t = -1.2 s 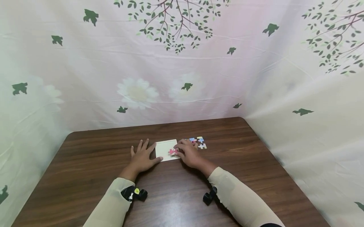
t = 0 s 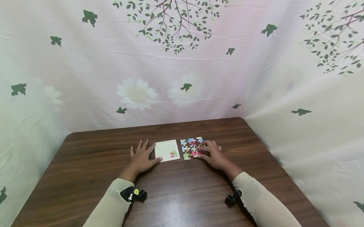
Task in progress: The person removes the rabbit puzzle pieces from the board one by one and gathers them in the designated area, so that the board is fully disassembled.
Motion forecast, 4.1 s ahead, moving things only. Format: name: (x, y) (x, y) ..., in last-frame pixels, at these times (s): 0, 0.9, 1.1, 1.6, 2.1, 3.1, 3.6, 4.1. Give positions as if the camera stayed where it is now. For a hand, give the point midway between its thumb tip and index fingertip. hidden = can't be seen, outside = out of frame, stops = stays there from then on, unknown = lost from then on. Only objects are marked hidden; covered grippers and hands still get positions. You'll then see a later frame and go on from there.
right hand: (199, 155) (199, 156) (198, 155) (190, 154) (182, 154) (176, 157) stops

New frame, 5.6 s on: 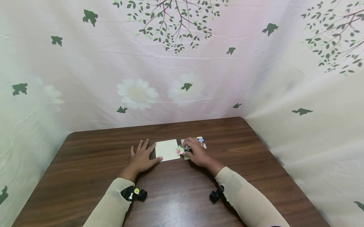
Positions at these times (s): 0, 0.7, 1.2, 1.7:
green and pink corner puzzle piece: (180, 151) (194, 150) (201, 151) (205, 152)
right hand: (184, 152) (198, 151) (206, 152) (210, 153)

